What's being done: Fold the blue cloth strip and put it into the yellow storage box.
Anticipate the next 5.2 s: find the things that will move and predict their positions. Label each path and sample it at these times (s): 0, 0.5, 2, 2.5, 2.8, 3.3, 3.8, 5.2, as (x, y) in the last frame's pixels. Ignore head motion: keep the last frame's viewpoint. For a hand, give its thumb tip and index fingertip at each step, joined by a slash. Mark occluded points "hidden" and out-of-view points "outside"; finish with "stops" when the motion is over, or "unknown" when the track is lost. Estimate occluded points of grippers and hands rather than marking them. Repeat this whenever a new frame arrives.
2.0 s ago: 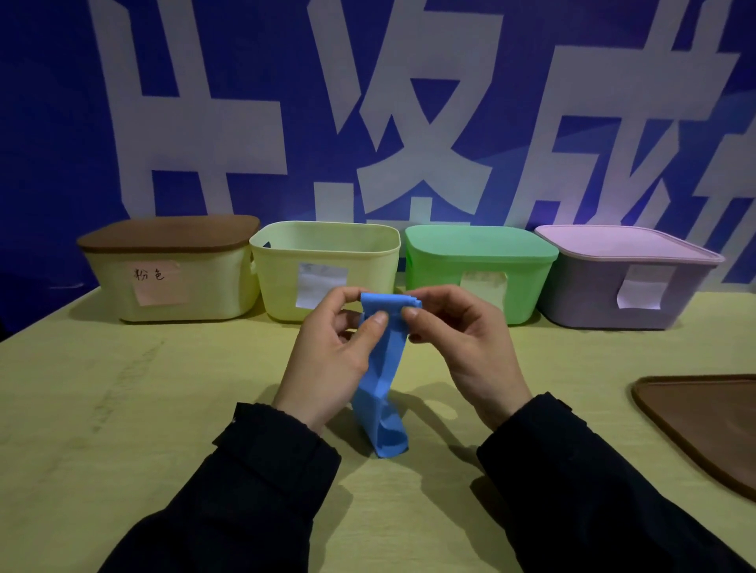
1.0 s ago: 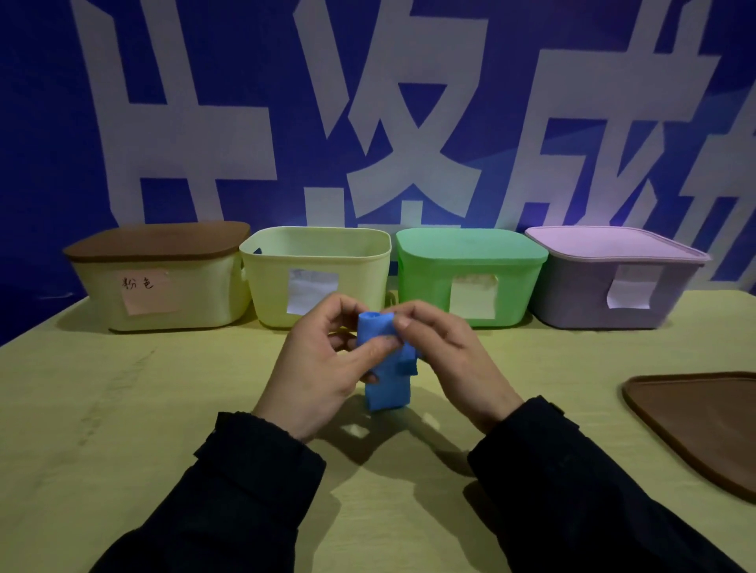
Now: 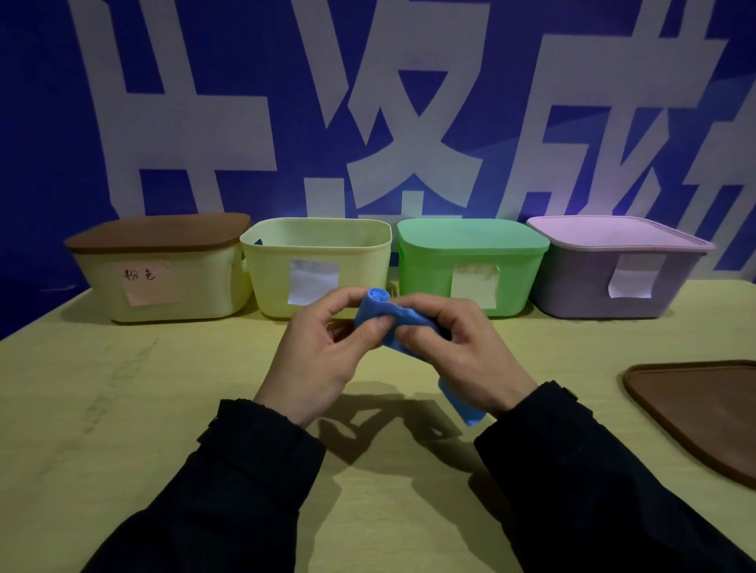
left hand: (391, 317)/(389, 296) (390, 311)/(385, 284) (381, 308)/(392, 291) (385, 310)/(387, 292) (385, 313)/(380, 287) (402, 319)/(389, 285) (381, 305)/(390, 274) (380, 305)/(378, 280)
right hand: (400, 327)/(373, 316) (400, 307)/(400, 294) (394, 313)/(407, 310) (397, 315)/(412, 323) (401, 306)/(413, 314) (395, 309)/(409, 316) (398, 309)/(412, 314) (416, 297)/(420, 288)

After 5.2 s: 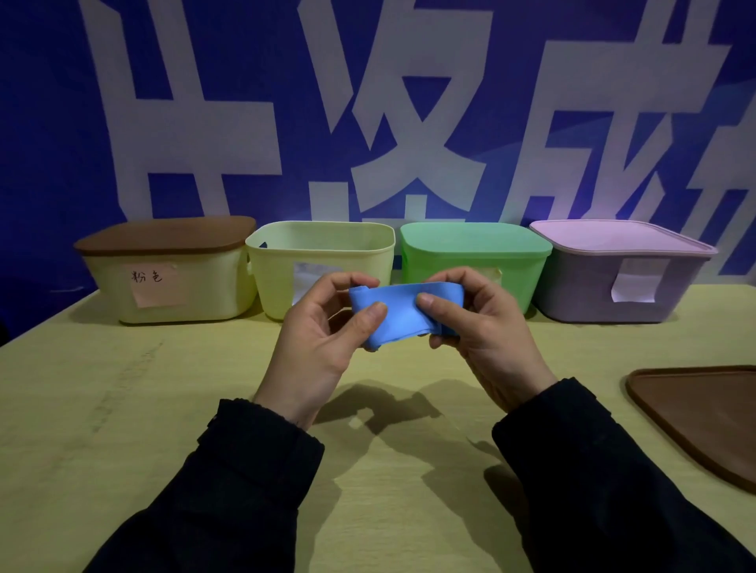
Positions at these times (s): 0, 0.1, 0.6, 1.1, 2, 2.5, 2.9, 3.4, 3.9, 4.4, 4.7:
left hand: (382, 308)/(381, 284) (386, 307)/(375, 275) (390, 313)/(376, 279) (395, 315)/(384, 286) (385, 299)/(383, 285) (396, 313)/(379, 287) (393, 314)/(395, 295) (399, 314)/(383, 289) (402, 318)/(375, 294) (380, 310)/(396, 286) (404, 319)/(390, 292)
right hand: (418, 300)/(423, 291) (419, 300)/(422, 280) (416, 301)/(404, 294) (403, 308)/(397, 303) (425, 289)/(419, 290) (434, 287)/(426, 292) (429, 289)/(420, 293) (415, 296)/(409, 304) (417, 297)/(406, 303) (406, 302)/(400, 303) (399, 304)/(396, 311)

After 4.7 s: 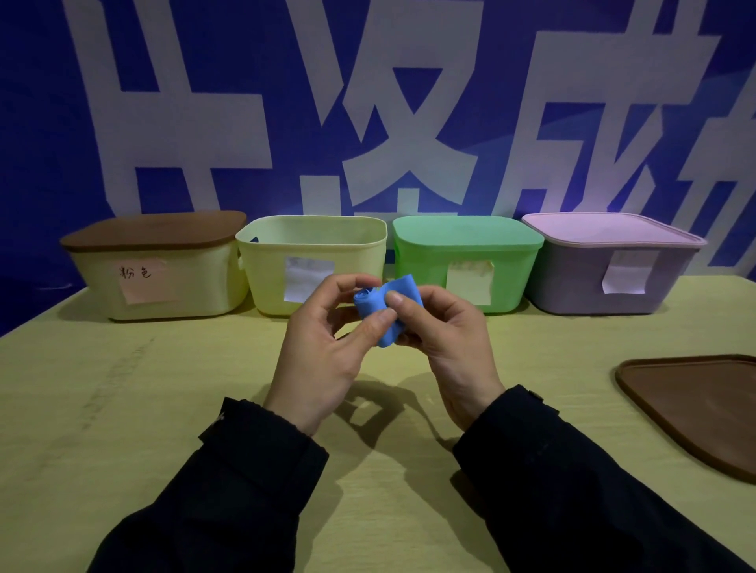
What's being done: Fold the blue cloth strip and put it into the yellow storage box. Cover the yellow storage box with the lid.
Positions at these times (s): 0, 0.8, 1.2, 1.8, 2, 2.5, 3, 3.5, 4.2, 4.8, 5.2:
blue cloth strip: (387, 307) (378, 306) (378, 305) (370, 305) (377, 297) (343, 217) hidden hidden hidden hidden hidden
brown box lid: (697, 406) (697, 406) (697, 406) (697, 406) (697, 406) (697, 406) (697, 406) (697, 406) (588, 300) (354, 229) (324, 229)
left hand: (394, 311)/(380, 284) (370, 298)/(371, 274) (364, 299)/(376, 268) (363, 300)/(371, 290) (364, 293)/(372, 286) (336, 218)/(329, 219) (333, 232)/(331, 237) (503, 323)/(499, 328) (554, 330)/(520, 316) (253, 244)/(243, 238) (249, 223)/(241, 220)
right hand: (389, 297)/(386, 304) (389, 304)/(385, 301) (389, 309)/(385, 294) (386, 312)/(384, 297) (385, 299)/(393, 291) (346, 219)/(356, 220) (345, 237)/(349, 237) (522, 330)/(527, 326) (679, 249)/(678, 268) (434, 218)/(443, 209) (357, 206)/(379, 232)

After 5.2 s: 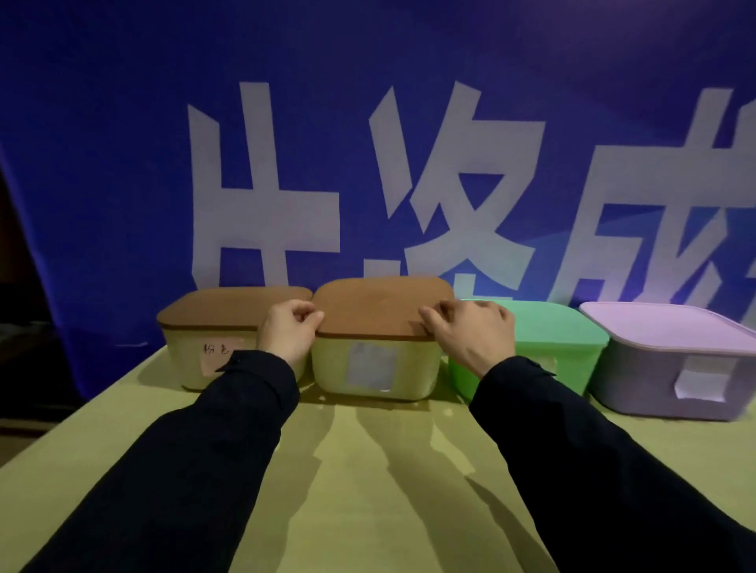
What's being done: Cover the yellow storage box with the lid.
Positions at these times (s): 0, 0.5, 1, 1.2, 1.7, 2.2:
brown box lid: (380, 306) (378, 311) (376, 316) (376, 317) (372, 322) (376, 316)
left hand: (322, 311)/(313, 305) (330, 323)/(316, 316) (336, 317)/(327, 324) (340, 322)/(338, 305) (358, 317)/(341, 314) (353, 316)/(345, 336)
right hand: (425, 303)/(442, 324) (395, 327)/(418, 325) (390, 315)/(403, 310) (362, 315)/(370, 296) (360, 310)/(364, 302) (391, 314)/(398, 320)

